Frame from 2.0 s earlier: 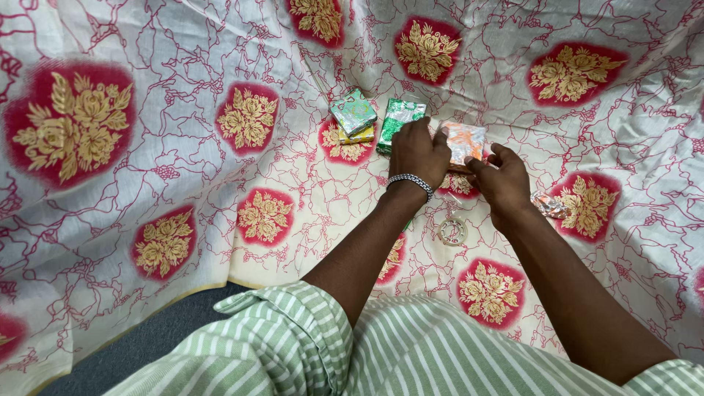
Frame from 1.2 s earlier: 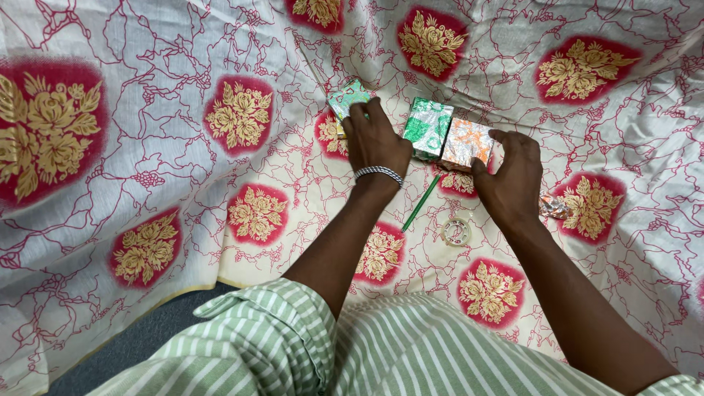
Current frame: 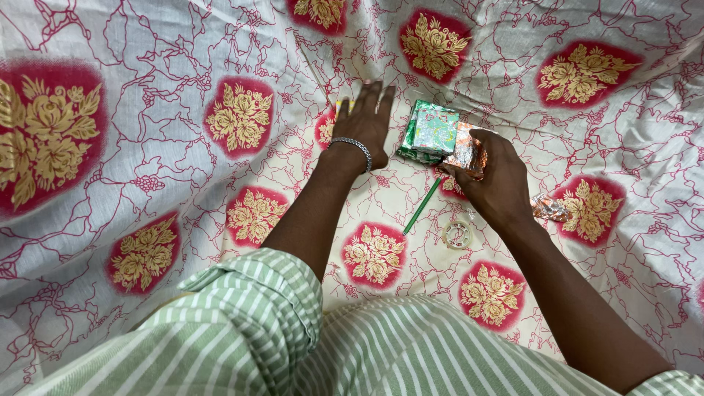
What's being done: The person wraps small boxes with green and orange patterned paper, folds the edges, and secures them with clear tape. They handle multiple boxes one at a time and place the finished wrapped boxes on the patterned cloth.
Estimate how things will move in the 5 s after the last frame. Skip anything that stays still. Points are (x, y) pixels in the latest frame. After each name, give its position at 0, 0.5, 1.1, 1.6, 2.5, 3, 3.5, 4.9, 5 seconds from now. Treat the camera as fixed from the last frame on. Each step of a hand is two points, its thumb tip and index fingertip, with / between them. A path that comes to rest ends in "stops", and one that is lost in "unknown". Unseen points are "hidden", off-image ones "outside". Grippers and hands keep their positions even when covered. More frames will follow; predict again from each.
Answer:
orange and silver wrapped box: (466, 152) (469, 148) (467, 156) (461, 153) (484, 135) (551, 130) (523, 174) (572, 148) (573, 151)
green and silver wrapped box: (419, 144) (419, 144) (427, 146) (433, 147) (447, 141) (505, 137) (484, 192) (526, 174) (525, 175)
small mint green patterned box: (436, 130) (436, 130) (445, 127) (439, 124) (445, 110) (466, 104) (446, 169) (480, 121) (480, 127)
small yellow patterned box: (345, 109) (441, 100) (477, 134) (476, 133) (524, 137) hidden hidden hidden hidden
left hand: (376, 159)/(388, 87) (424, 122)/(442, 68) (442, 159)/(448, 102) (418, 144)/(442, 99) (440, 160)/(455, 81) (513, 119)/(524, 81) (430, 89)/(478, 150) (473, 87)/(463, 102) (468, 99)/(449, 99)
right hand: (456, 173)/(475, 133) (493, 137)/(500, 120) (464, 172)/(504, 110) (463, 168)/(482, 106) (488, 182)/(504, 120) (533, 133)/(533, 84) (566, 126)/(479, 147) (627, 129)/(547, 94) (632, 140)/(559, 102)

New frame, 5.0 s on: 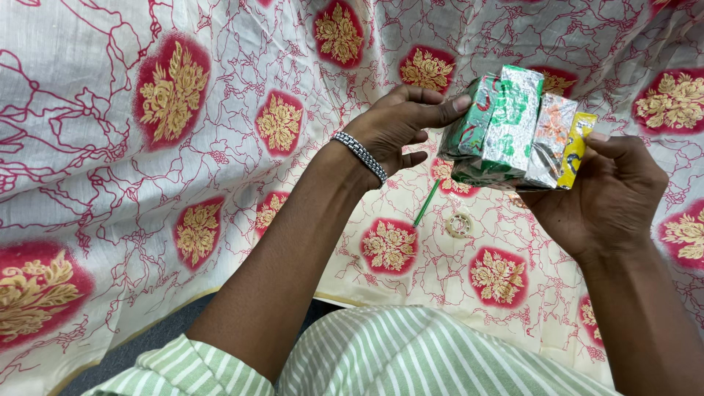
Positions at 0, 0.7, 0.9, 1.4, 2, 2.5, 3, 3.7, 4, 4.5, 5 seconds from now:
orange and silver wrapped box: (549, 142) (528, 159) (511, 155) (508, 130) (503, 140) (490, 161) (493, 167) (507, 176) (485, 175) (480, 159) (454, 166)
green and silver wrapped box: (508, 126) (492, 154) (477, 153) (475, 123) (465, 143) (457, 153) (459, 157) (463, 168) (448, 166) (446, 156) (419, 175)
small mint green patterned box: (473, 119) (460, 159) (447, 153) (442, 121) (436, 140) (427, 152) (429, 154) (432, 164) (419, 160) (420, 152) (416, 155)
small yellow patterned box: (575, 150) (551, 158) (530, 144) (527, 141) (521, 146) (511, 167) (512, 174) (533, 192) (507, 193) (499, 170) (483, 171)
left hand: (462, 105)/(445, 111) (447, 148)/(437, 143) (444, 145)/(441, 132) (397, 98)/(428, 105) (414, 115)/(427, 121) (416, 126)/(416, 116) (419, 130)/(423, 116) (422, 148)/(437, 150) (410, 147)/(433, 159) (409, 139)/(429, 144) (416, 145)/(403, 143)
right hand: (593, 130)/(535, 108) (553, 148)/(548, 139) (547, 144)/(540, 140) (574, 139)/(552, 147) (545, 144)/(551, 140) (552, 152)/(555, 132) (543, 164)/(521, 135) (551, 187)/(489, 153) (525, 184)/(473, 167) (512, 159)/(472, 151) (478, 154)/(466, 158)

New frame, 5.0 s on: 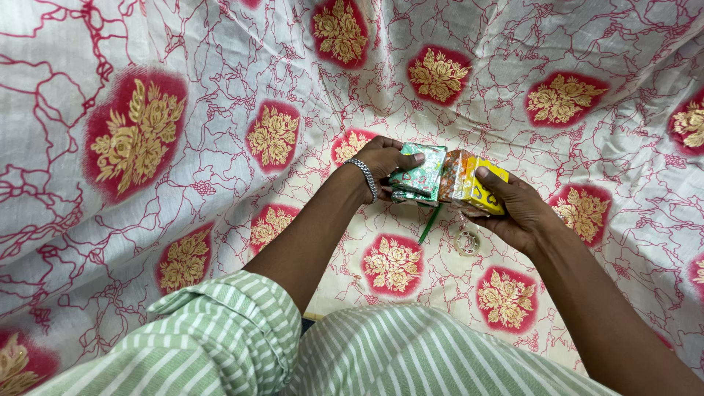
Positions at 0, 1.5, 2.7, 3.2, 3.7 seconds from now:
green and silver wrapped box: (421, 189) (434, 166) hidden (418, 178) (418, 178)
small mint green patterned box: (418, 168) (436, 146) (421, 149) stops
small yellow patterned box: (488, 186) (469, 160) stops
left hand: (419, 158)/(405, 154) (421, 180)/(435, 123) (447, 188)/(449, 148) (413, 156)/(414, 213) (365, 167)/(385, 224)
right hand: (483, 168)/(471, 170) (459, 192)/(475, 135) (478, 194)/(500, 150) (554, 182)/(537, 246) (545, 188)/(535, 247)

